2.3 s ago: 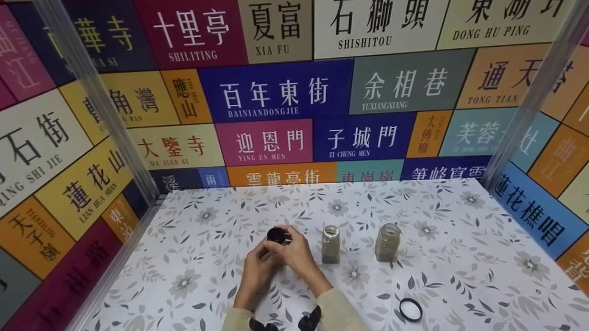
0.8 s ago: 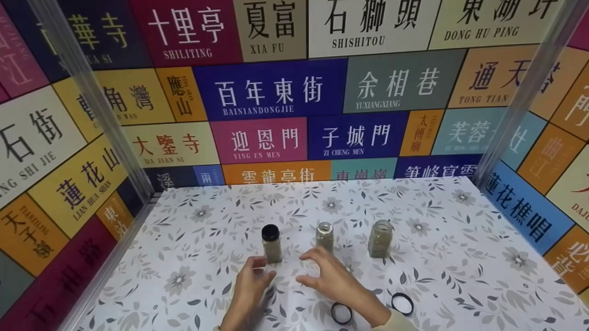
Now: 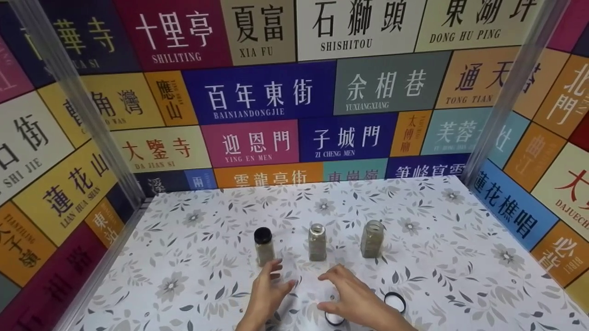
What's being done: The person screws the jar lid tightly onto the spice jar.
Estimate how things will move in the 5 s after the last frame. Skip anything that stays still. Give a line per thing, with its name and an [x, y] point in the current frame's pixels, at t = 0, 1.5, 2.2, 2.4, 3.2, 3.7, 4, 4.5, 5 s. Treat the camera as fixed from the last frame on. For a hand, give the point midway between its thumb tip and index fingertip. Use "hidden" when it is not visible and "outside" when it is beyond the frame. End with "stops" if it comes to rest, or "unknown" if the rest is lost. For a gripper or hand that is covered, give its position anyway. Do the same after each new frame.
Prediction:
black round jar lid: [334, 318] [335, 312] [333, 312] [333, 308] [335, 282] [326, 267] [324, 249] [320, 233] [318, 227]
left hand: [295, 266] [321, 237] stops
right hand: [323, 289] [334, 305] [333, 312] [336, 307] [336, 280] [325, 264] [323, 244] [319, 229] [318, 223]

